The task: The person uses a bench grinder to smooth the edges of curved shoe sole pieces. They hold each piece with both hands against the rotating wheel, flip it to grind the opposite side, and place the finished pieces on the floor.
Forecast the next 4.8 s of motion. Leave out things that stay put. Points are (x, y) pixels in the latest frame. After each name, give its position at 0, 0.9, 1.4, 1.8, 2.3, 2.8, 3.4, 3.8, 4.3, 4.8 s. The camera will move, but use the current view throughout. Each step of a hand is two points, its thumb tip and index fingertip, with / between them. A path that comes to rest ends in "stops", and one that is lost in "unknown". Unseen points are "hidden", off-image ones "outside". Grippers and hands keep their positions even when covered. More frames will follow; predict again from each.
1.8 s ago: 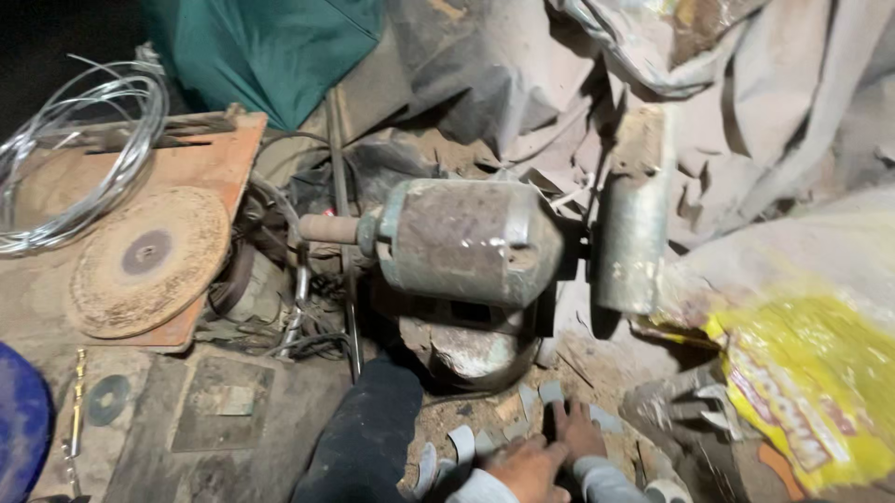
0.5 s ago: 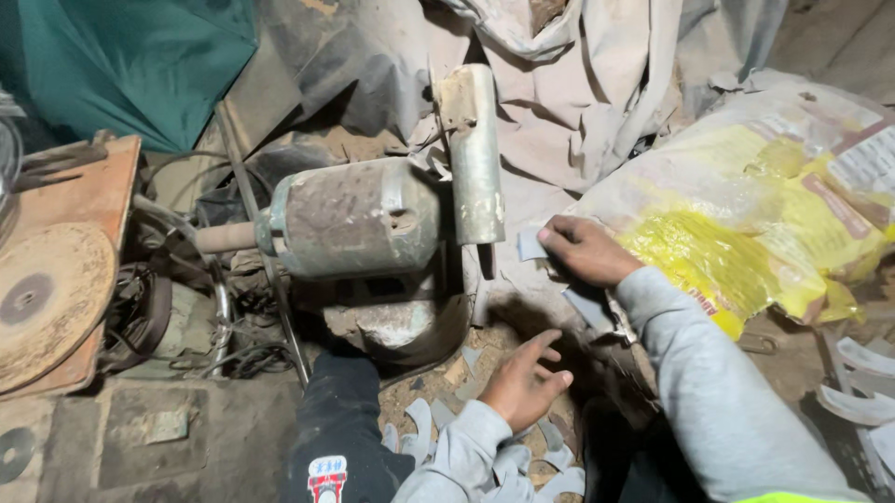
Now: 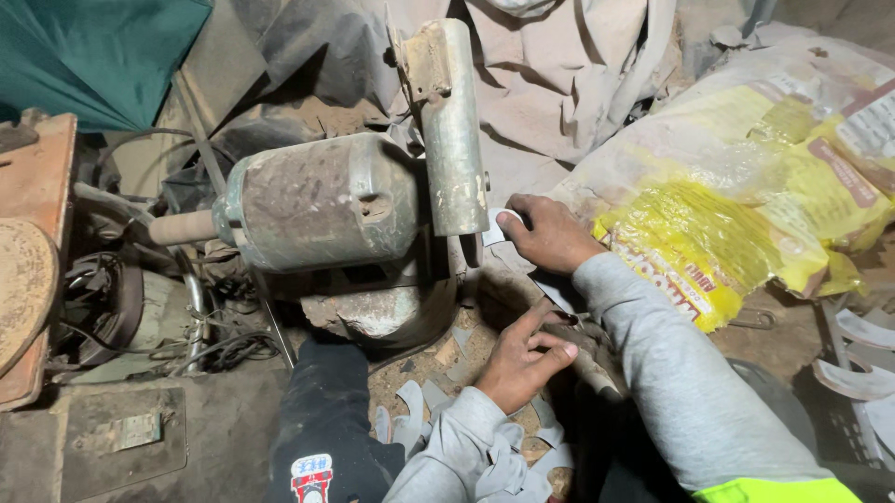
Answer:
curved gray sole piece with blue-white edge: (529, 258) (547, 275) (538, 273) (537, 277) (514, 291) (520, 261) (550, 255) (503, 240) (496, 223) (499, 245)
left hand: (570, 350)/(549, 303) (564, 349)/(558, 330) (561, 326)/(559, 322) (562, 328)/(558, 323) (560, 320)/(562, 319) (586, 259)/(593, 236) (574, 226)/(601, 212) (548, 279)/(539, 289) (521, 268)/(516, 280) (564, 297)/(549, 313)
right hand: (502, 216)/(510, 212) (528, 237)/(517, 237) (504, 222)/(512, 231) (505, 225)/(511, 229) (515, 257)/(530, 254) (507, 230)/(517, 228) (504, 224)/(521, 221) (504, 226)/(520, 219) (496, 203)/(513, 196) (504, 244)/(519, 235)

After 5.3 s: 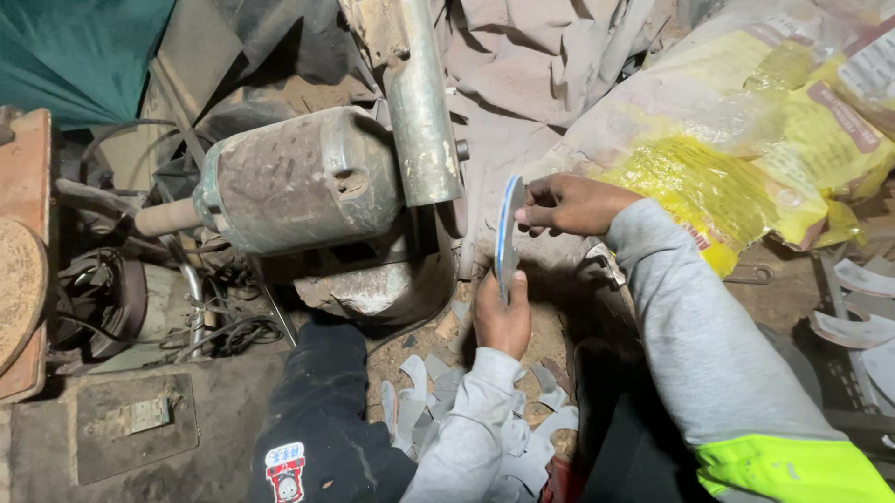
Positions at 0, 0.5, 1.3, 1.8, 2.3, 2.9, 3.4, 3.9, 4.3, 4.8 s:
curved gray sole piece with blue-white edge: (506, 239) (487, 211) (499, 232) (519, 237) (524, 249) (500, 234) (498, 227) (503, 247) (546, 247) (528, 239)
left hand: (520, 275)/(517, 272) (521, 239)/(532, 243) (561, 258)/(566, 257) (519, 292)/(519, 289) (510, 288)/(511, 285) (504, 278)/(515, 291) (494, 267)/(506, 279) (506, 296)/(520, 304) (583, 287)/(591, 293) (584, 276)/(589, 277)
right hand: (518, 217)/(523, 219) (486, 183)/(503, 181) (490, 210)/(505, 203) (543, 218)/(561, 208) (542, 265)/(528, 237) (492, 211)/(483, 201) (484, 200)/(489, 196) (491, 228)/(507, 219) (503, 226)/(514, 233) (500, 217)/(499, 207)

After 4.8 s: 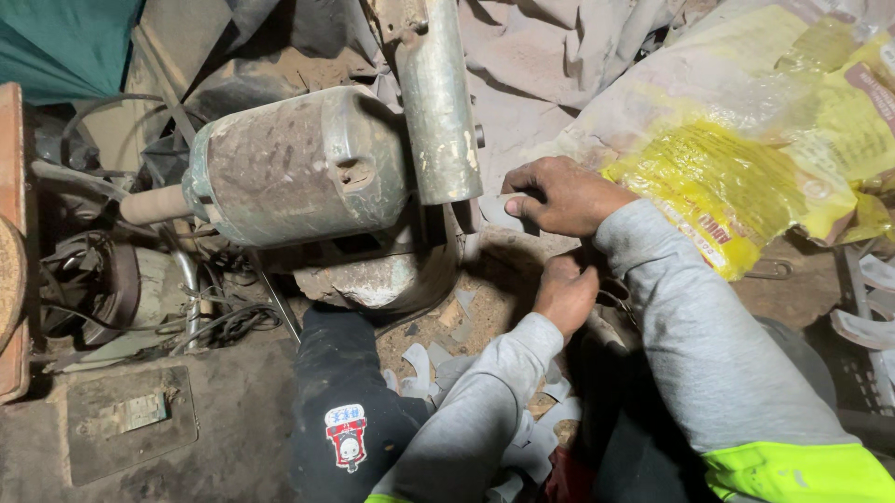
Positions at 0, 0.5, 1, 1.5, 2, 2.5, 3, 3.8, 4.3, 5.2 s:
curved gray sole piece with blue-white edge: (538, 229) (555, 236) (539, 224) (538, 225) (510, 226) (523, 213) (506, 226) (507, 230) (516, 245) (509, 231)
left hand: (595, 269)/(600, 269) (586, 274)/(584, 281) (601, 265)/(612, 272) (577, 266)/(585, 268) (512, 253)/(518, 255) (530, 281)/(495, 239) (534, 258)/(541, 251) (538, 260)/(554, 255) (540, 293)/(540, 279) (537, 259)/(554, 255)
right hand: (511, 207)/(509, 196) (532, 219)/(527, 202) (510, 203)/(514, 202) (508, 187)/(510, 178) (497, 172)/(506, 162) (520, 192)/(528, 180) (501, 185)/(514, 184) (500, 188)/(517, 183) (518, 222)/(525, 216) (493, 183)/(518, 185)

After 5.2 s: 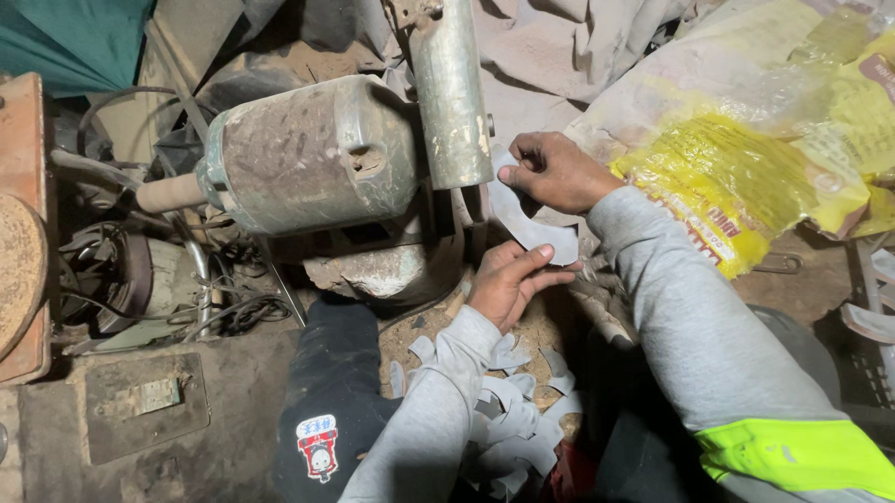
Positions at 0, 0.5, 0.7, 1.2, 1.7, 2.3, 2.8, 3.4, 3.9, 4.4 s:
curved gray sole piece with blue-white edge: (516, 222) (515, 231) (519, 224) (524, 224) (527, 256) (529, 208) (502, 192) (514, 213) (508, 221) (501, 184)
left hand: (544, 250)/(561, 246) (500, 278)/(501, 255) (506, 277)/(506, 265) (539, 271)/(546, 251) (530, 280)/(528, 264) (568, 271)/(542, 244) (538, 236)/(547, 248) (515, 269)/(512, 247) (513, 270)/(490, 229) (507, 244)/(498, 227)
right hand: (500, 174)/(525, 176) (537, 219)/(534, 209) (541, 208)/(537, 199) (537, 192)/(551, 194) (551, 238)/(540, 207) (523, 176)/(532, 190) (501, 176)/(513, 177) (524, 192)/(525, 202) (521, 220)/(510, 213) (507, 208)/(510, 175)

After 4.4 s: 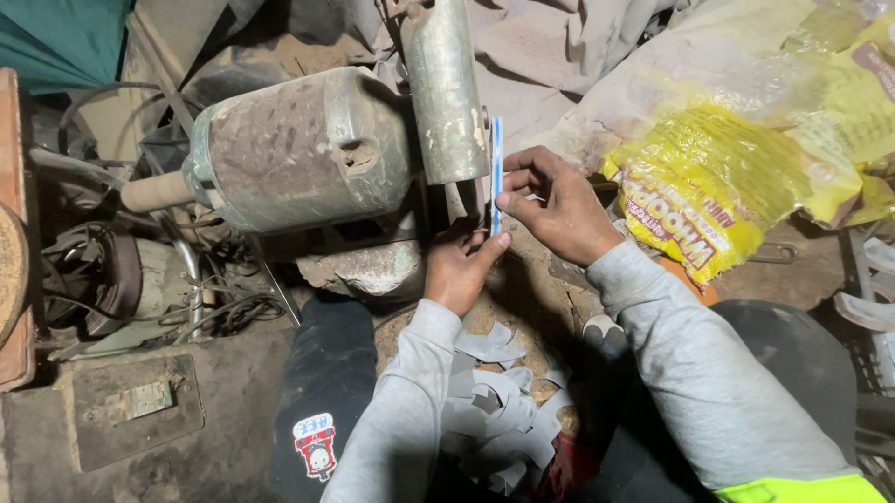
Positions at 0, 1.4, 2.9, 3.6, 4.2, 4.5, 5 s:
curved gray sole piece with blue-white edge: (496, 179) (496, 203) (497, 206) (495, 227) (503, 217) (500, 219) (496, 220)
left hand: (503, 239)/(493, 222) (508, 233)/(497, 216) (508, 245)/(501, 228) (511, 278)/(502, 244) stops
right hand: (503, 202)/(505, 169) (500, 195)/(503, 168) (503, 203)/(503, 179) (500, 234)/(502, 215) (507, 235)/(509, 204) (511, 243)/(510, 215) (506, 234)/(504, 211)

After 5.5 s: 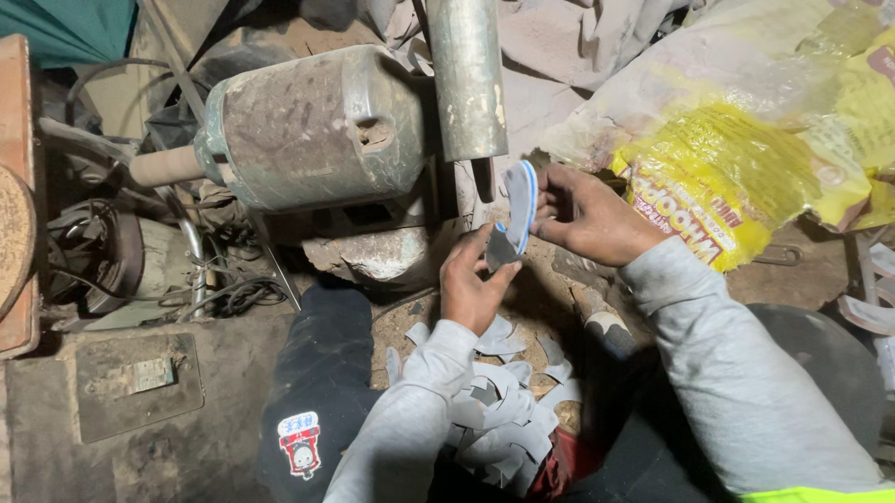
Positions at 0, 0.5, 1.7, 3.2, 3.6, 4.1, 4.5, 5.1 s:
curved gray sole piece with blue-white edge: (516, 219) (515, 233) (502, 202) (509, 184) (503, 192) (516, 184) (513, 185) (508, 192)
left hand: (517, 269)/(491, 226) (508, 279)/(488, 233) (513, 234)/(507, 214) (516, 244)/(514, 210) stops
right hand: (527, 230)/(523, 202) (535, 245)/(525, 203) (507, 187)/(507, 164) (515, 195)/(518, 169) (511, 188)/(514, 163) (518, 194)/(520, 169) (515, 192)/(514, 161) (517, 189)/(524, 163)

